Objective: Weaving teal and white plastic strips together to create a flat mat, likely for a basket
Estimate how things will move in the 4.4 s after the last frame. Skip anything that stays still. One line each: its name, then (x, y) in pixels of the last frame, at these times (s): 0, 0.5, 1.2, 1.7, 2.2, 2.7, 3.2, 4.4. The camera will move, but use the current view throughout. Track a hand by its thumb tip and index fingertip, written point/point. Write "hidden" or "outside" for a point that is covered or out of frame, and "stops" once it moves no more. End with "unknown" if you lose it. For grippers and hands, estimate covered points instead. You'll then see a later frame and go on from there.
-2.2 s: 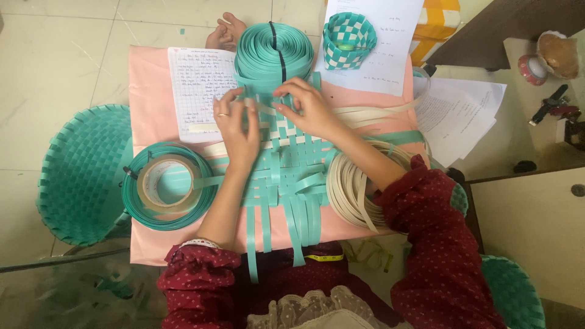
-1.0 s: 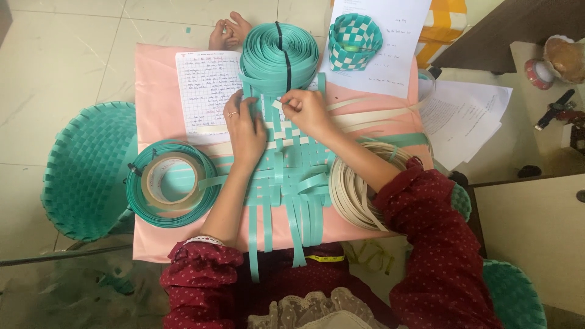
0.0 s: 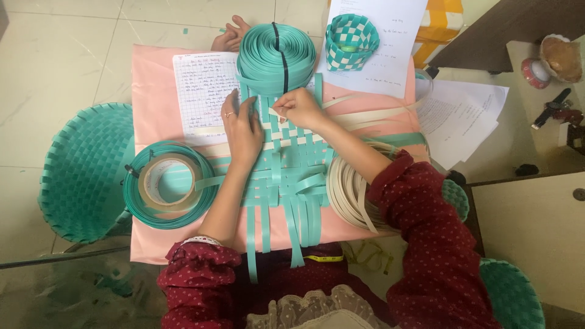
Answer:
left hand: (254, 114)/(255, 99) (255, 113)/(258, 106) (254, 113)/(258, 109) (238, 117)/(243, 97) (246, 109)/(240, 92) (245, 102)/(243, 105) (240, 108)/(255, 102) (233, 110)/(230, 94)
right hand: (280, 110)/(274, 107) (277, 114)/(271, 110) (274, 113)/(270, 109) (270, 115)/(270, 112) (269, 118)/(270, 114) (271, 116)/(271, 114) (272, 117)/(271, 113) (274, 110)/(271, 109)

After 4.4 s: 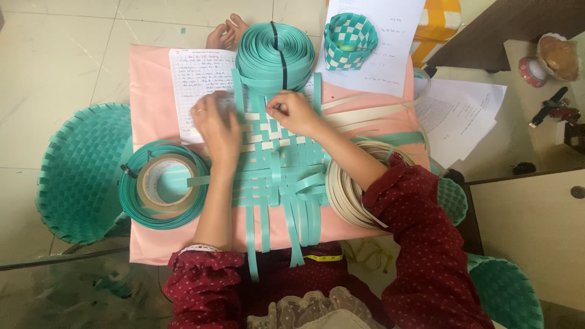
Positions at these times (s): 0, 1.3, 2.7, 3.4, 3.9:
white plastic strip: (271, 116) (323, 111) (306, 115) (344, 114) (344, 114)
left hand: (230, 110)/(226, 94) (252, 108)/(224, 90) (269, 114)/(226, 93) (263, 111)/(224, 93) (261, 111)/(224, 93)
right hand: (272, 110)/(269, 108) (327, 113)/(323, 110) (308, 118)/(308, 100) (293, 144)/(297, 118) (298, 171)/(296, 141)

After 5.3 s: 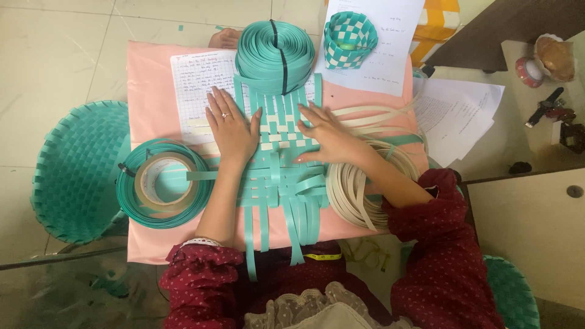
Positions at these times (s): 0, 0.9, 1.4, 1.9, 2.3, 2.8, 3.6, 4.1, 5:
right hand: (298, 163)/(298, 126) (288, 165)/(279, 130) (290, 157)/(286, 116) (292, 157)/(286, 121) (291, 156)/(286, 121) (291, 154)/(287, 116) stops

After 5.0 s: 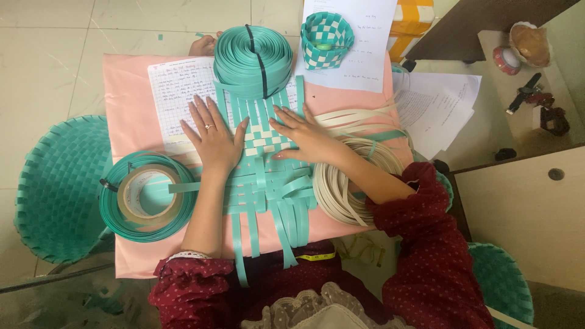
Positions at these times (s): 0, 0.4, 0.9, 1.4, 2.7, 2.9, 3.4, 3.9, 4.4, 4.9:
white plastic strip: (329, 115) (329, 115) (329, 115) (329, 115) (329, 115) (329, 115) (329, 115) (341, 111) (341, 113) (339, 116)

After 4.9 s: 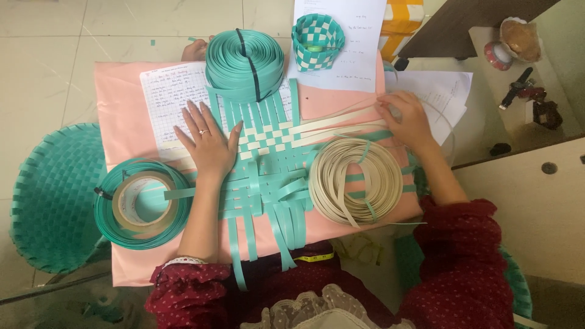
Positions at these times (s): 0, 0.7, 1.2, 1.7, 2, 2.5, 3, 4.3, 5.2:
white plastic strip: (331, 115) (332, 115) (332, 115) (332, 115) (332, 115) (300, 125) (333, 115) stops
white plastic strip: hidden hidden hidden hidden hidden hidden hidden (435, 173) (428, 199)
right hand: (379, 110)/(378, 103) (432, 111)/(439, 115) (480, 102)/(483, 99) (305, 127)/(300, 113) (282, 116)/(279, 106) (295, 128)/(301, 122) (440, 71)/(438, 77) (403, 198)/(402, 188) (432, 184)/(430, 172)

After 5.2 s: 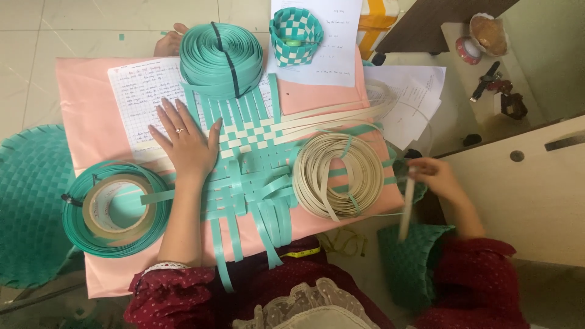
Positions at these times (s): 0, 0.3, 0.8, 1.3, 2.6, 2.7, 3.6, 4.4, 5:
white plastic strip: (408, 190) (455, 126) (510, 53) hidden (332, 77) (335, 80) (337, 100) stops
left hand: (219, 121)/(178, 102) (220, 122)/(177, 102) (219, 123)/(176, 103) (217, 120)/(177, 102) (215, 120)/(173, 102) (215, 119)/(173, 102) (215, 119)/(172, 101) (252, 134)/(251, 116) (249, 131)/(250, 118)
right hand: (410, 175)/(408, 164) (486, 140)/(487, 125) (511, 25)/(527, 23) unknown

